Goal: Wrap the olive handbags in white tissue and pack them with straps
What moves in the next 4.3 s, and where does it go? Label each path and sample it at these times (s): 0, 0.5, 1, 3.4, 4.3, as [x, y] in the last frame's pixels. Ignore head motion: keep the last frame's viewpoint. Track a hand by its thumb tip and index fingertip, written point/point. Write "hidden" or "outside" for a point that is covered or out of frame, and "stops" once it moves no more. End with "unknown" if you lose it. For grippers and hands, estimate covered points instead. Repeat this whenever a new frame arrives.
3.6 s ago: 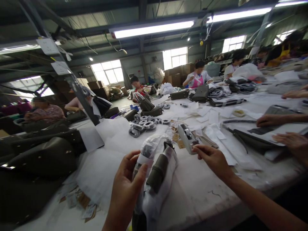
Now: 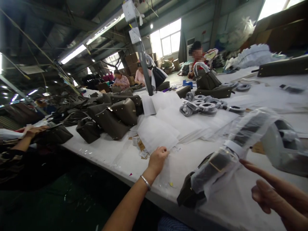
hang tag with white string: hidden [169, 144] [161, 110] [275, 194] [256, 198]
left hand: [167, 155]/[170, 155] [170, 141]/[168, 142] [166, 98]/[163, 100] [261, 221]/[253, 207] [211, 173]/[204, 166]

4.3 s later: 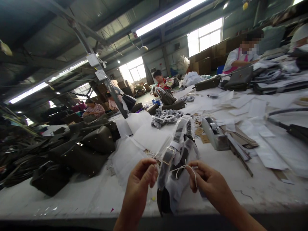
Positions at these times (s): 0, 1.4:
hang tag with white string: [187, 172] [168, 178]
left hand: [154, 165]/[155, 163] [156, 179]/[161, 162]
right hand: [186, 167]/[186, 170] [172, 179]/[170, 178]

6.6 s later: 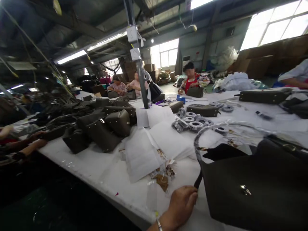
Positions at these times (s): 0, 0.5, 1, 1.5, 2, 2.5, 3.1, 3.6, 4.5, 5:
olive handbag with flap and gold clasp: [253, 186] [249, 192] [244, 199] [239, 206] [210, 204] [209, 205] [207, 203] [211, 207] [204, 196] [204, 196]
left hand: [196, 192]/[202, 188] [171, 171]/[172, 164] [188, 175]/[183, 164] [179, 173]/[177, 163] outside/[210, 211] [190, 220]/[203, 214] [193, 219]/[209, 216] outside unknown

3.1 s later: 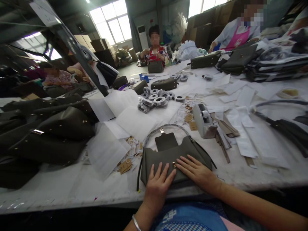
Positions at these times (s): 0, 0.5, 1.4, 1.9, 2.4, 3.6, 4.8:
large white tissue sheet: [137, 121] [137, 121] [137, 121] [135, 123] [134, 131] [169, 169] [172, 164]
left hand: [166, 180]/[177, 172] [174, 189]/[182, 179] unknown
right hand: [188, 173]/[177, 167] [181, 174]/[177, 167] [144, 118]/[146, 114] [142, 113]/[142, 113] [169, 148]/[165, 153] [181, 178]/[168, 165] [183, 174]/[176, 170]

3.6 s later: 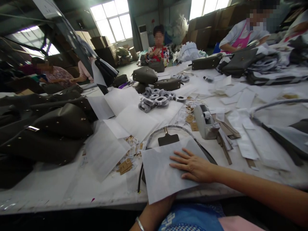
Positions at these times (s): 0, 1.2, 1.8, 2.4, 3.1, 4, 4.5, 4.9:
large white tissue sheet: [171, 170] [174, 164] [175, 164] [175, 159] [174, 156] [178, 162] [177, 165] [179, 165]
left hand: [176, 193]/[179, 182] [175, 176]/[174, 160] [176, 179]/[177, 165] [165, 165]/[168, 158] [170, 156]/[164, 152] [177, 167]/[174, 155] [179, 177]/[177, 160] [179, 179]/[178, 160]
right hand: [183, 179]/[170, 166] [185, 175]/[178, 171] [186, 174]/[175, 165] [185, 172]/[176, 155] [181, 152]/[180, 148] [178, 153]/[183, 151] [184, 172]/[173, 158] [175, 149]/[171, 148]

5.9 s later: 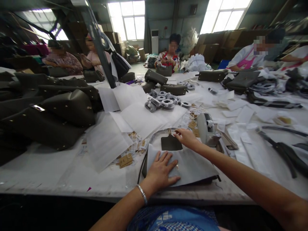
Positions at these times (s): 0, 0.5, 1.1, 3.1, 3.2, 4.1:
large white tissue sheet: [180, 167] [181, 168] [175, 170] stops
folded white tissue strip: hidden hidden hidden [225, 97] [204, 111] [176, 169]
left hand: [180, 180]/[178, 161] [180, 179]/[179, 161] [177, 183]/[183, 179] unknown
right hand: [174, 135]/[174, 136] [183, 153]/[174, 151] [184, 168]/[174, 168] [231, 113]/[233, 106] [218, 126]/[217, 115] [198, 177]/[185, 173]

